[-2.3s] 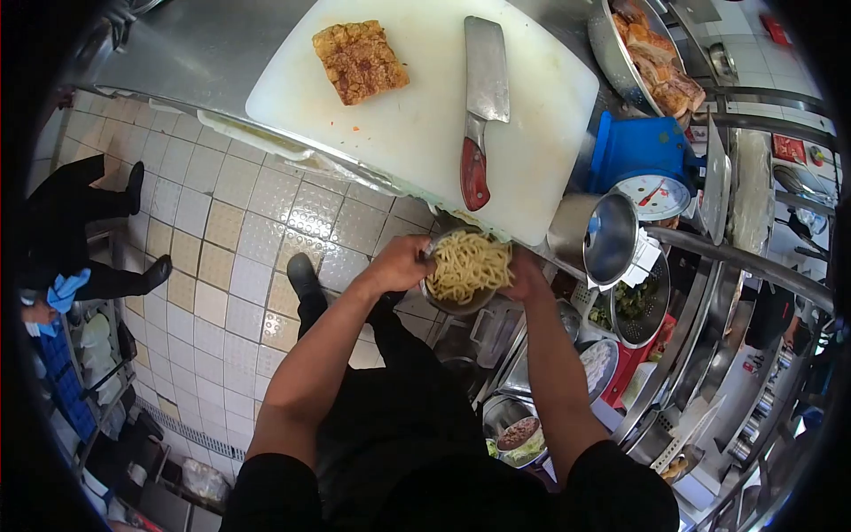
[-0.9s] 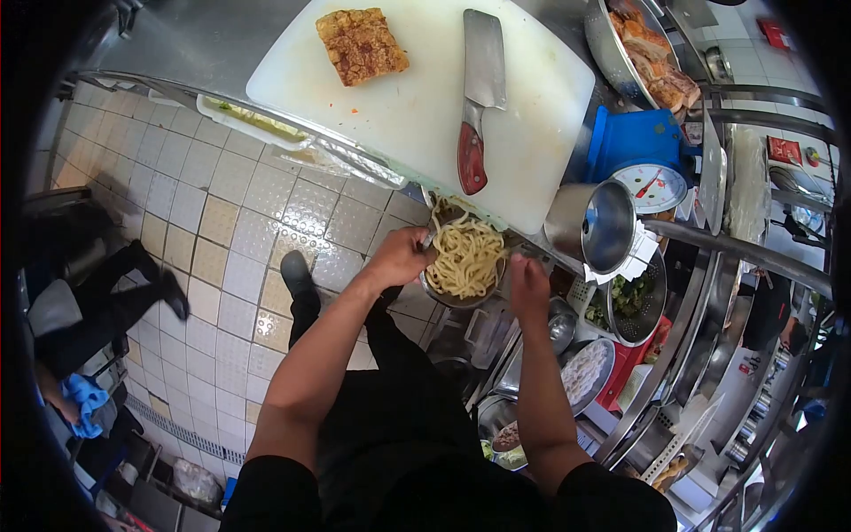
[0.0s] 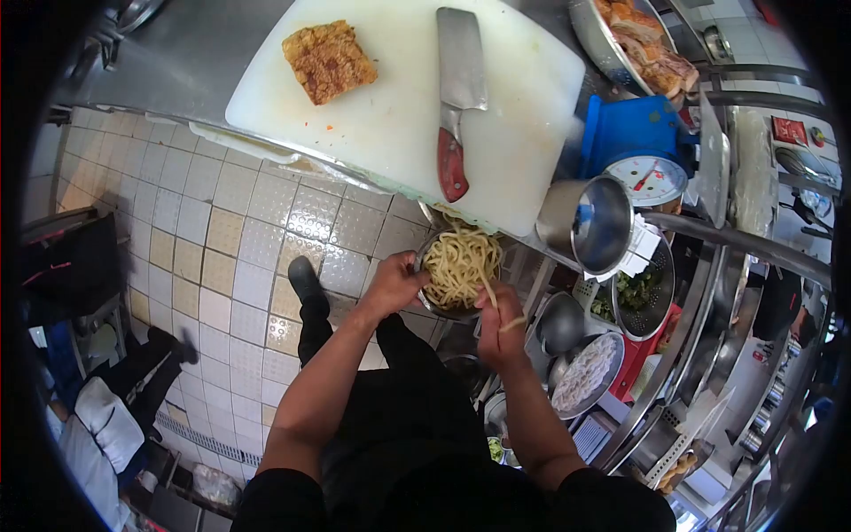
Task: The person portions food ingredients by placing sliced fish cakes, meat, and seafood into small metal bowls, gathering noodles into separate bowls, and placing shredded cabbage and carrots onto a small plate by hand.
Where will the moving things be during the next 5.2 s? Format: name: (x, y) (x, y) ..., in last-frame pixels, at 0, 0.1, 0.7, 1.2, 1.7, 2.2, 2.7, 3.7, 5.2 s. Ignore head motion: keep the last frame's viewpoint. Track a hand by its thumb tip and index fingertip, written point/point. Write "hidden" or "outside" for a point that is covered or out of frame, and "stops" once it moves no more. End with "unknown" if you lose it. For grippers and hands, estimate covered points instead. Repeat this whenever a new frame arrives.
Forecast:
metal bowl of thick noodles: (457, 271) (467, 279) (666, 342) (739, 149) (722, 166) (730, 167) (525, 464) hidden hidden
left hand: (430, 274)/(429, 274) (432, 289)/(430, 288) (632, 358)/(614, 375) (757, 171)/(753, 162) (734, 180)/(713, 165) (732, 185)/(731, 188) (426, 477)/(400, 485) unknown
right hand: (487, 305)/(481, 302) (511, 342)/(508, 338) (727, 415)/(743, 386) (781, 163)/(771, 135) (763, 170)/(763, 147) (782, 181)/(778, 153) (659, 242)/(363, 345) unknown

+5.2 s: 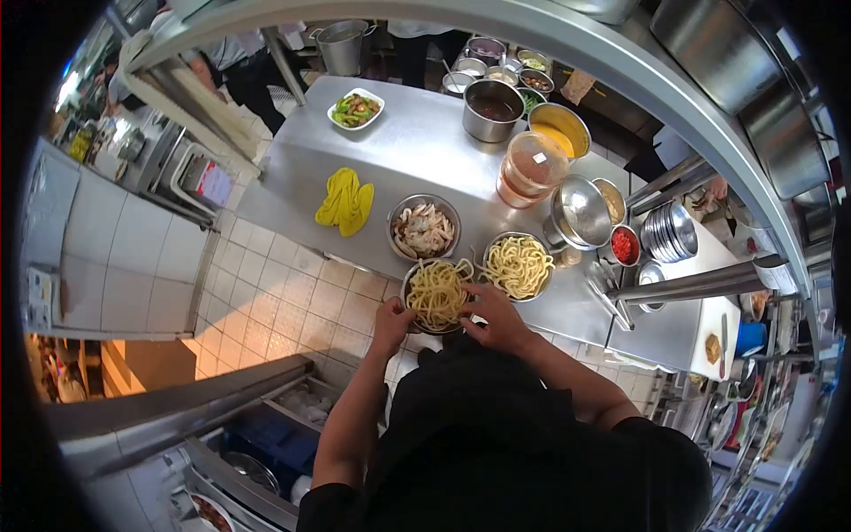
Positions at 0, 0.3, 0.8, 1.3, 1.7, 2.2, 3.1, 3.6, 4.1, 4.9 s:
metal bowl of thick noodles: (437, 295) (434, 276) (428, 264) (401, 270) (436, 257) (447, 248) stops
metal bowl of sliced meat and seafood: (423, 229) (423, 229) (423, 229) (423, 229) (423, 229) (423, 229) (457, 186) (464, 190) stops
small steel bowl for vegetables: hidden hidden hidden hidden hidden hidden (691, 236) (702, 242) (723, 239) (621, 416)
left hand: (416, 310)/(409, 314) (406, 290)/(397, 293) (400, 270)/(394, 270) (369, 266)/(367, 265) (413, 265)/(409, 264) (418, 264)/(415, 265) (430, 194)/(429, 188) (397, 216)/(384, 220) (551, 307)/(545, 304) (599, 432)/(599, 436)
right hand: (468, 322)/(467, 311) (492, 274)/(490, 258) (529, 260)/(534, 249) (467, 237)/(444, 236) (454, 268)/(457, 249) (498, 224)/(504, 220) (582, 337)/(583, 338) (688, 259)/(686, 253) (721, 243)/(718, 238) (635, 421)/(634, 412)

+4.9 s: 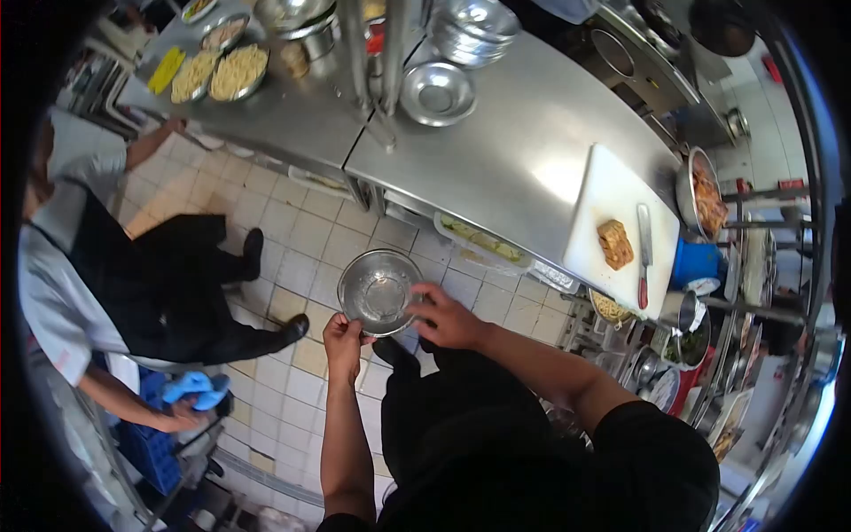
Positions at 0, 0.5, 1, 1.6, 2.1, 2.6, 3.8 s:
small steel bowl for vegetables: (380, 291) (383, 282) (403, 244) (451, 223) stops
bunch of chopped cabbage: hidden (465, 201) (504, 191) (468, 219) (469, 209) (480, 218) (477, 212)
left hand: (361, 318)/(356, 323) (385, 308)/(380, 315) (423, 256)/(417, 257) (464, 223)/(455, 227) (465, 220)/(457, 224) (470, 221)/(465, 225) (468, 224)/(464, 227)
right hand: (426, 318)/(420, 298) (456, 218)/(469, 188) (499, 207)/(516, 191) (506, 231)/(521, 215) (507, 237)/(516, 225) (482, 218)/(497, 200) (536, 212)/(543, 199)

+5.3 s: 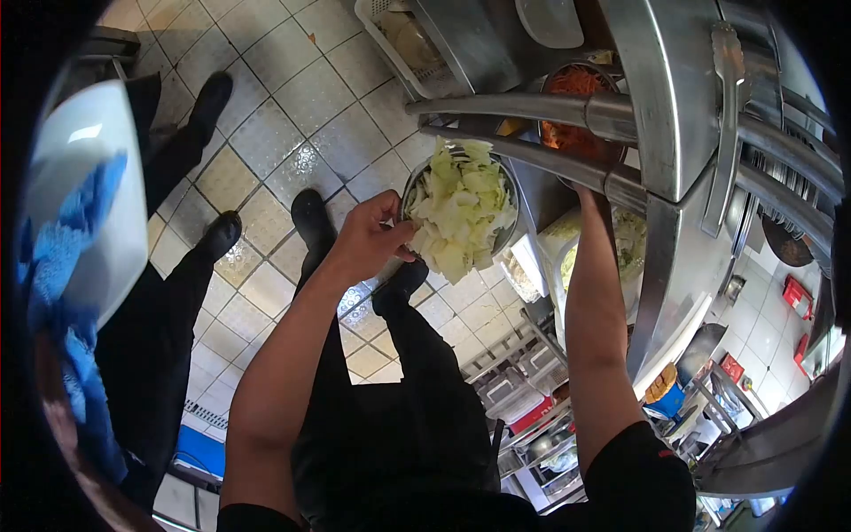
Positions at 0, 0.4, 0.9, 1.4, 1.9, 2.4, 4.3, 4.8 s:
small steel bowl for vegetables: (460, 206) (469, 201) (541, 327) (673, 493) hidden hidden hidden hidden
bunch of chopped cabbage: (460, 209) (468, 203) (535, 323) (680, 491) hidden hidden hidden hidden
handful of shredded carrots: hidden hidden (518, 324) (642, 463) hidden hidden hidden hidden
left hand: (417, 227)/(405, 228) (432, 220)/(422, 222) (485, 361)/(474, 364) outside unknown
right hand: (584, 134)/(592, 127) (614, 199)/(617, 193) (574, 399)/(577, 378) unknown

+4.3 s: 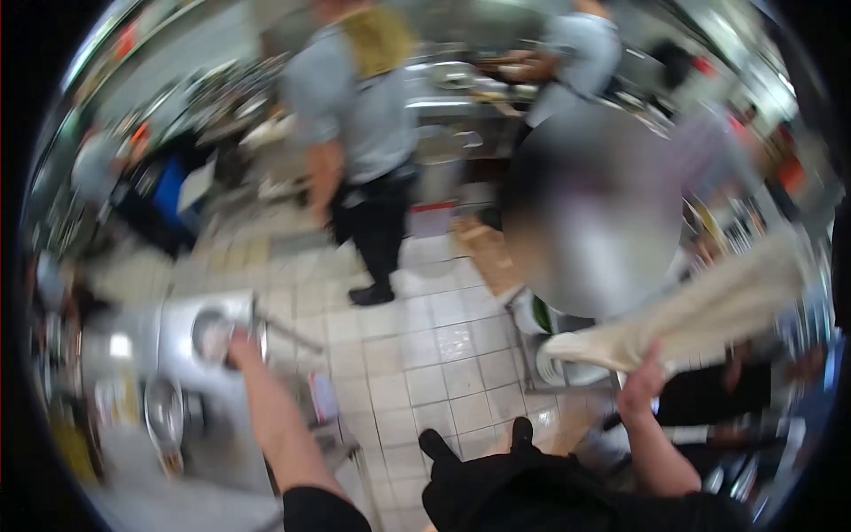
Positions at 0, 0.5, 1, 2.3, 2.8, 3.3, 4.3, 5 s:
metal bowl of thick noodles: (715, 308) (715, 308) (715, 308) (715, 308) (715, 308) (715, 308) (715, 307) (734, 346)
metal bowl of thick noodles: (725, 295) (725, 295) (725, 295) (725, 295) (725, 295) (725, 295) (722, 296) (731, 315)
metal bowl of pale raw seafood: (214, 335) (385, 383) (648, 401) (748, 335) (750, 291) (748, 259) hidden hidden
left hand: (246, 346)/(239, 344) (377, 411)/(377, 412) (604, 400)/(601, 388) (682, 294)/(666, 278) unknown
right hand: (651, 353)/(650, 334) (559, 402)/(558, 400) (642, 420)/(638, 418) (740, 347)/(738, 349) unknown

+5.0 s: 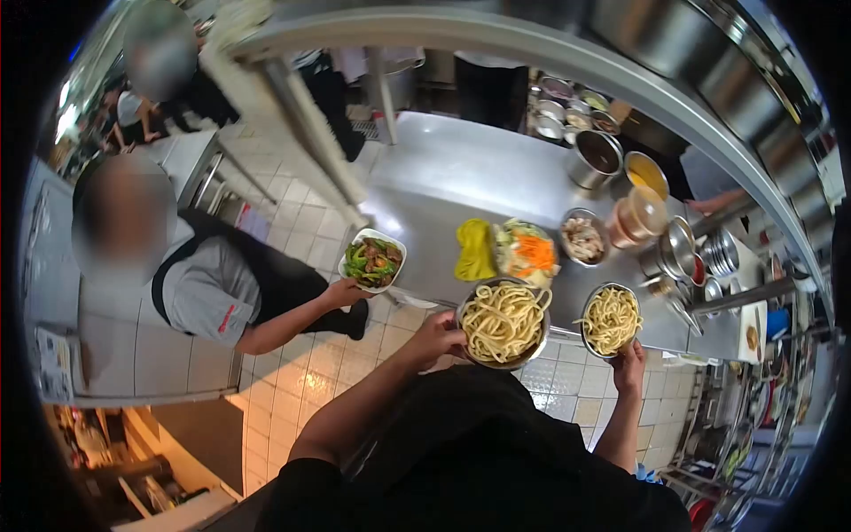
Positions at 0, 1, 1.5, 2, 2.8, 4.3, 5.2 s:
metal bowl of thick noodles: (504, 323) (260, 319) (206, 301) (192, 247) (199, 184) (194, 193) (249, 177)
metal bowl of thick noodles: (610, 321) (359, 275) (292, 258) (283, 201) (282, 205) (264, 200) (327, 257)
left hand: (469, 338)/(476, 326) (258, 344)/(258, 333) (209, 322)/(210, 317) (190, 269)/(193, 263) (192, 200)/(196, 196) (187, 210)/(192, 205) (241, 185)/(247, 181)
right hand: (624, 338)/(620, 332) (383, 272)/(379, 269) (308, 262)/(309, 260) (299, 208)/(300, 208) (284, 229)/(289, 227) (270, 218)/(274, 217) (326, 295)/(334, 292)

